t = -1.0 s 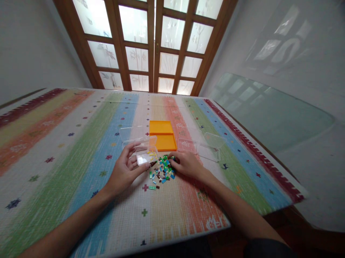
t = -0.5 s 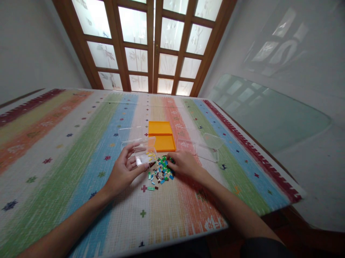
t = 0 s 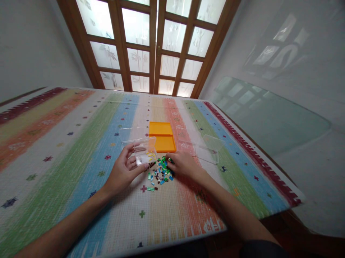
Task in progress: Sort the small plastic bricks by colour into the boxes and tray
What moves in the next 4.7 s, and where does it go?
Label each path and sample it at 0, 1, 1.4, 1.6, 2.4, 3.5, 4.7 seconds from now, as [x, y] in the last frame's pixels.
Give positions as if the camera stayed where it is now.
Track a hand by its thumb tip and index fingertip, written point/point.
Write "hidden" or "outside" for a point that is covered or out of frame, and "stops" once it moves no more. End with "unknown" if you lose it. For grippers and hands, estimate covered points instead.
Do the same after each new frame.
small clear hinged box with yellow bricks: [145, 155] [154, 163] [153, 162] [149, 158] [147, 155] [147, 156] [145, 153]
left hand: [149, 165]/[140, 146] [156, 175]/[150, 155] [155, 174]/[148, 154] [152, 169]/[144, 149] [151, 166]/[142, 148] [151, 165]/[141, 147] [149, 163]/[140, 146]
right hand: [169, 163]/[168, 163] [162, 167]/[159, 167] [169, 159]/[166, 160] [176, 157]/[173, 159] [181, 164]/[176, 165] [179, 166]/[175, 170] [178, 165]/[175, 166]

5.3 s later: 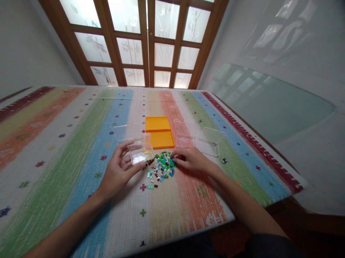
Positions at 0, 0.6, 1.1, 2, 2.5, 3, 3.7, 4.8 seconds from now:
right hand: [176, 161]/[171, 160] [176, 162]/[172, 164] [178, 166]/[171, 170] [179, 166]/[172, 170] [178, 165]/[169, 168] [175, 166]/[171, 168] [174, 163]/[170, 163] [163, 172]/[160, 161]

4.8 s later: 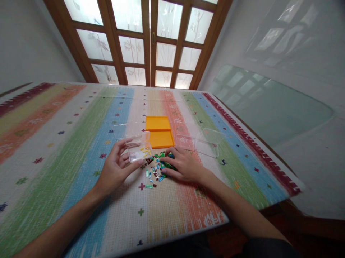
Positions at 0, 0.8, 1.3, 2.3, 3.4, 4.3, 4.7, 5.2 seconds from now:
right hand: [162, 171]/[159, 161] [175, 161]/[168, 159] [174, 166]/[165, 168] [180, 156]/[172, 160] [177, 158]/[169, 157] [175, 157]/[169, 156] stops

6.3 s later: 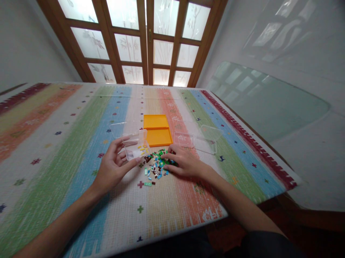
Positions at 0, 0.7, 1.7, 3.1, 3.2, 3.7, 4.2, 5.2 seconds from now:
small clear hinged box with yellow bricks: [136, 147] [136, 148] [83, 146] [108, 149] [107, 150] [100, 148] stops
left hand: [141, 158]/[131, 139] [140, 158]/[130, 143] [97, 148]/[73, 143] [108, 155]/[101, 144] [111, 154]/[104, 144] [102, 157]/[101, 157] [101, 156]/[102, 157] [101, 160]/[103, 158]
right hand: [164, 167]/[161, 161] [166, 167]/[164, 164] [168, 160]/[167, 160] [170, 156]/[171, 158] stops

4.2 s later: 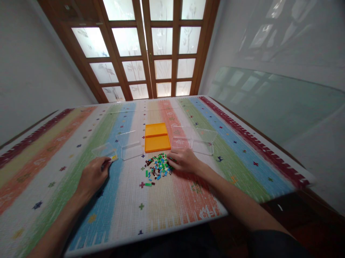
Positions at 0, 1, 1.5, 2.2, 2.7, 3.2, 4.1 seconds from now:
larger clear hinged box: [132, 147] [132, 147] [132, 147] [132, 145] [156, 149] [156, 149] [146, 152]
left hand: [110, 162]/[111, 163] [110, 165]/[112, 164] [123, 161]/[123, 159] [128, 154]/[129, 156] [147, 157]/[151, 157] [150, 160]/[151, 146] [145, 166]/[134, 141]
right hand: [168, 159]/[171, 163] [169, 159]/[171, 163] [169, 158]/[170, 161] [169, 156]/[169, 159] [163, 161]/[165, 140] [165, 161]/[168, 139] [163, 162]/[162, 146]

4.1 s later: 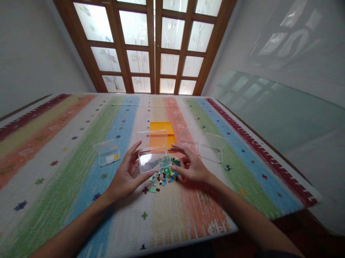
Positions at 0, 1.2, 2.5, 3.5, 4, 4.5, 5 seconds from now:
larger clear hinged box: [154, 155] [146, 149] [152, 156] [160, 163] [149, 154] [148, 152] [160, 163]
left hand: [152, 171]/[141, 141] [145, 164]/[135, 139] [152, 169]/[142, 145] [157, 180]/[151, 152] [150, 167]/[139, 143] [150, 167]/[139, 144] [157, 181]/[151, 154]
right hand: [171, 167]/[170, 149] [176, 161]/[175, 163] [176, 157]/[177, 159] [168, 168]/[168, 168] [179, 159]/[178, 160] [176, 161]/[176, 163] [170, 164]/[168, 165]

